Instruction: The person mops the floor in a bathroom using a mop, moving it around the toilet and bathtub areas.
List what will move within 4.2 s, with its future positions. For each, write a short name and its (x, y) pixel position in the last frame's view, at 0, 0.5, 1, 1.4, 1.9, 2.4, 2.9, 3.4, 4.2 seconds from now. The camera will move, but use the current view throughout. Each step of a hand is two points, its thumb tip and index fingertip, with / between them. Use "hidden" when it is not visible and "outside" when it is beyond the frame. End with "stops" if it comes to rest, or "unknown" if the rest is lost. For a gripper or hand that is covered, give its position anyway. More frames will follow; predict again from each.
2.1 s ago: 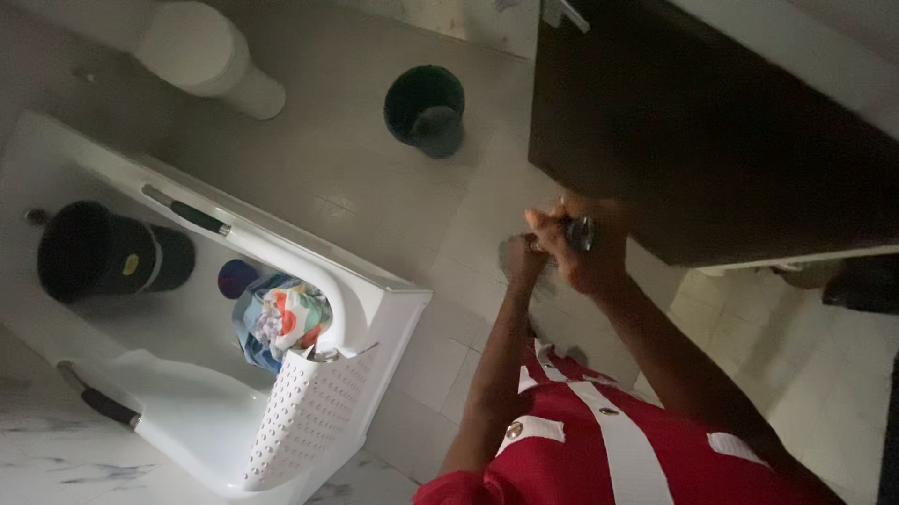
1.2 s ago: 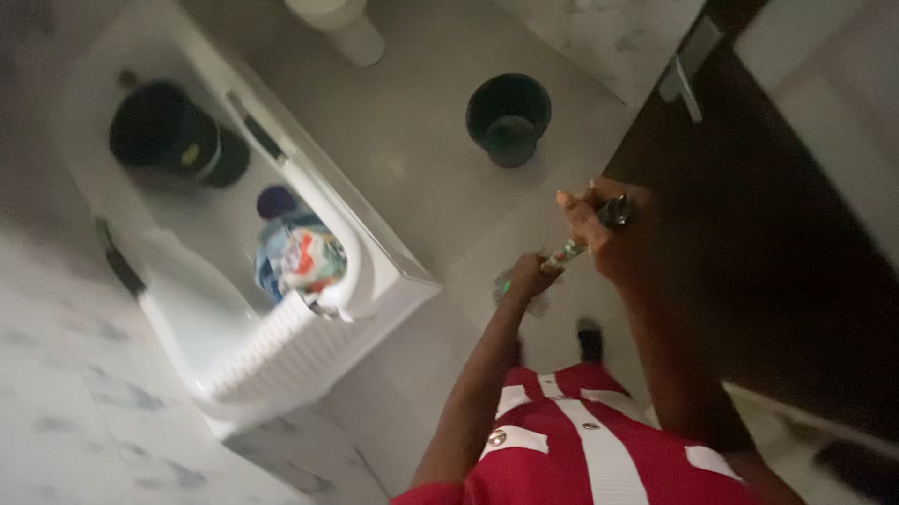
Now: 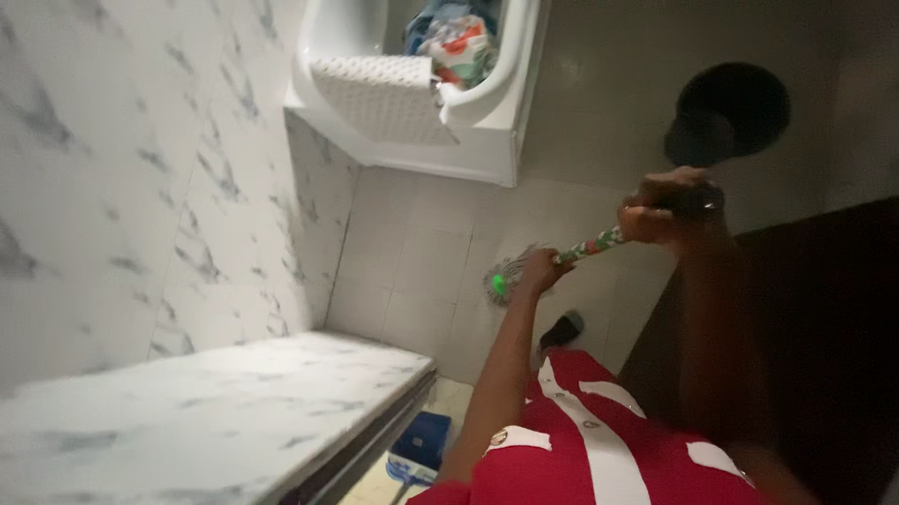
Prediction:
string mop with green patterned handle: (565, 257) (511, 294) (493, 308) (482, 353) (489, 367) (487, 380) (457, 375) (436, 384) (420, 393)
left hand: (574, 266)/(562, 265) (534, 281)/(521, 276) (516, 283)/(506, 292) (493, 323)/(491, 330) (496, 319)/(492, 327) (490, 341)/(484, 340) (453, 341)/(449, 339) (453, 331)/(456, 347) (442, 326)/(442, 338)
right hand: (657, 186)/(654, 207) (495, 324)/(526, 328) (472, 304)/(498, 304) (500, 412)/(466, 395) (516, 500)/(531, 480) (555, 469)/(526, 441) (515, 454)/(508, 442) (446, 476)/(461, 456) (395, 493)/(410, 475)

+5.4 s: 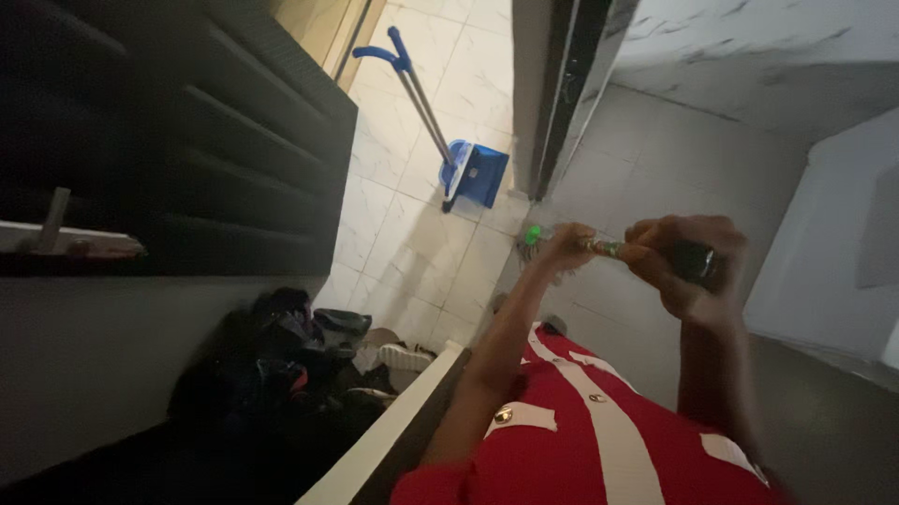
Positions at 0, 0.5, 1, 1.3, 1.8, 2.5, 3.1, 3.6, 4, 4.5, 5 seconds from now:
string mop with green patterned handle: (589, 244) (572, 224) (615, 222) (618, 265) (608, 271) (593, 339) (596, 365) (591, 359) (581, 396) (594, 349) (597, 341)
left hand: (596, 247)/(585, 248) (579, 229)/(570, 235) (600, 225)/(590, 233) (602, 256)/(591, 265) (595, 251)/(586, 250) (575, 309)/(571, 317) (594, 318)/(586, 329) (589, 309)/(581, 312) (585, 359)/(555, 366) (590, 309)/(571, 318) (588, 298)/(577, 310)
right hand: (636, 248)/(639, 256) (611, 197)/(608, 210) (693, 159)/(693, 164) (722, 202)/(737, 201) (710, 348)/(731, 328) (656, 379)/(667, 377) outside/(701, 502) (667, 491)/(675, 474) (687, 491)/(693, 472) (688, 465)/(709, 445) (700, 464)/(711, 450)

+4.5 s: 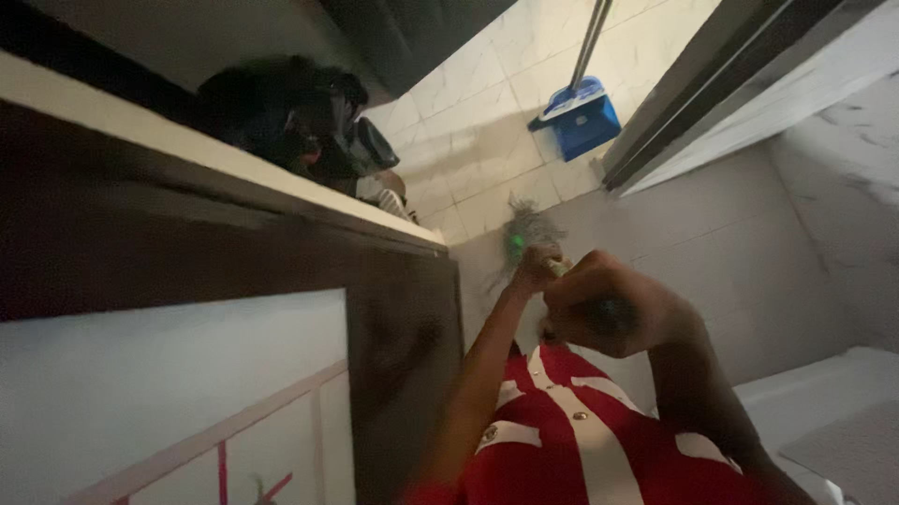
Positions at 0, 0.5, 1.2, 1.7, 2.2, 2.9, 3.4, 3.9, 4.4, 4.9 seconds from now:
string mop with green patterned handle: (555, 267) (562, 265) (536, 283) (569, 256) (512, 289) (569, 263) (547, 281) (552, 279) (570, 261) (549, 283)
left hand: (573, 263)/(552, 262) (578, 259)/(561, 262) (561, 264)/(557, 258) (597, 269)/(593, 265) (534, 279)/(531, 276) (593, 275)/(590, 273) (568, 272)/(564, 271) (566, 268)/(550, 273) (599, 266)/(586, 266) (557, 276)/(547, 284)
right hand: (560, 329)/(590, 330) (570, 337)/(587, 336) (530, 347)/(530, 345) (536, 319)/(552, 323) (505, 344)/(521, 348) (530, 354)/(540, 349) (545, 337)/(542, 324) (568, 327)/(580, 330) (544, 337)/(549, 332) (567, 337)/(577, 333)

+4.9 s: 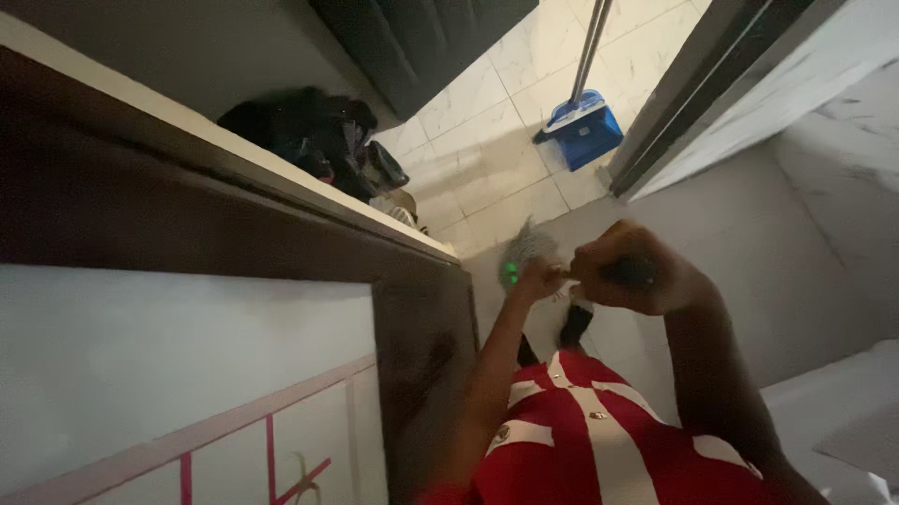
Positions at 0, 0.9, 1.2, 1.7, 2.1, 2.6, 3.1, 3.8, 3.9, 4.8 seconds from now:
string mop with green patterned handle: (560, 274) (593, 254) (553, 280) (579, 262) (619, 250) (691, 253) (725, 260) (678, 201) stops
left hand: (567, 275)/(557, 283) (604, 257)/(585, 261) (556, 283)/(551, 287) (594, 273)/(589, 276) (637, 265)/(627, 261) (679, 268)/(671, 264) (694, 293)/(687, 287) (653, 237)/(647, 232) (648, 238)/(645, 234) (660, 237)/(657, 236)
right hand: (585, 304)/(594, 300) (610, 286)/(629, 282) (583, 303)/(605, 301) (584, 282)/(602, 287) (629, 248)/(632, 252) (745, 267)/(746, 266) (831, 265)/(822, 273) (762, 150)/(751, 188) (752, 138)/(740, 180) (682, 162)/(681, 191)

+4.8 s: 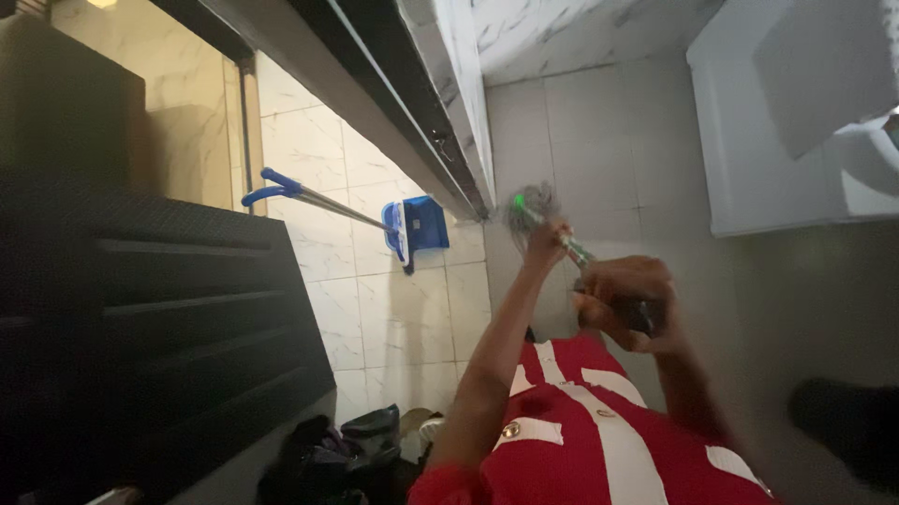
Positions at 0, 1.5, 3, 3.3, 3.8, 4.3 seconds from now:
string mop with green patterned handle: (566, 241) (554, 213) (575, 158) (574, 135) (594, 105) (572, 54)
left hand: (569, 230)/(567, 232) (566, 219)/(561, 209) (578, 171)/(572, 163) (574, 141)/(558, 146) (588, 136)/(578, 142) (571, 86)/(557, 97)
right hand: (597, 320)/(615, 316) (560, 273)/(586, 287) (610, 143)/(629, 152) (606, 158)/(630, 167) (675, 21)/(683, 48) outside

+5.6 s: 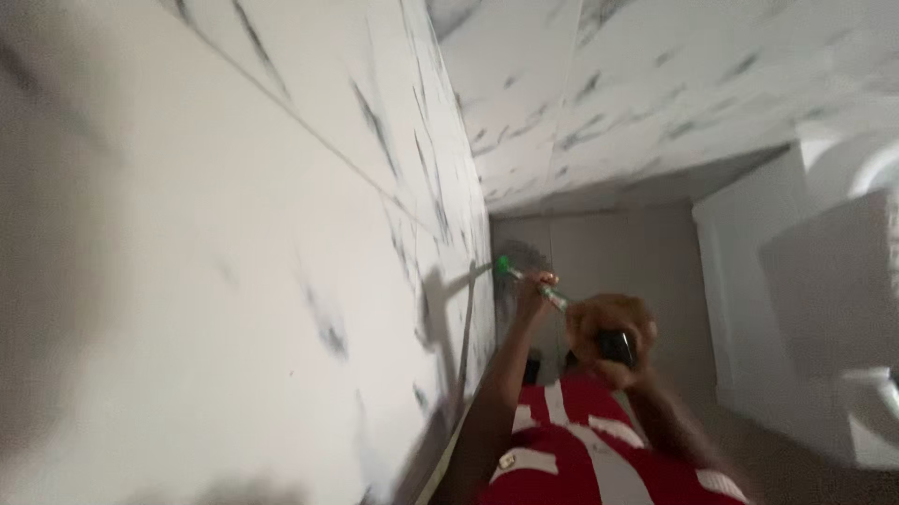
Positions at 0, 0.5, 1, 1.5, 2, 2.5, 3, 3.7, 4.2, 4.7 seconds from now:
string mop with green patterned handle: (548, 292) (562, 262) (617, 254) (686, 250) (769, 232) (786, 211) (819, 253) (846, 274) (826, 317) (876, 316)
left hand: (556, 271)/(551, 280) (572, 252)/(555, 264) (624, 247)/(610, 255) (676, 255)/(660, 262) (743, 248)/(722, 248) (762, 247)/(732, 245) (772, 296)/(766, 294) (773, 304)/(758, 291) (759, 328)/(752, 317) (826, 325)/(793, 315)
right hand: (584, 359)/(585, 341) (609, 350)/(611, 328) (668, 355)/(671, 339) (749, 333)/(757, 322) outside/(890, 280) (882, 201)/(884, 218) (894, 214)/outside outside outside outside

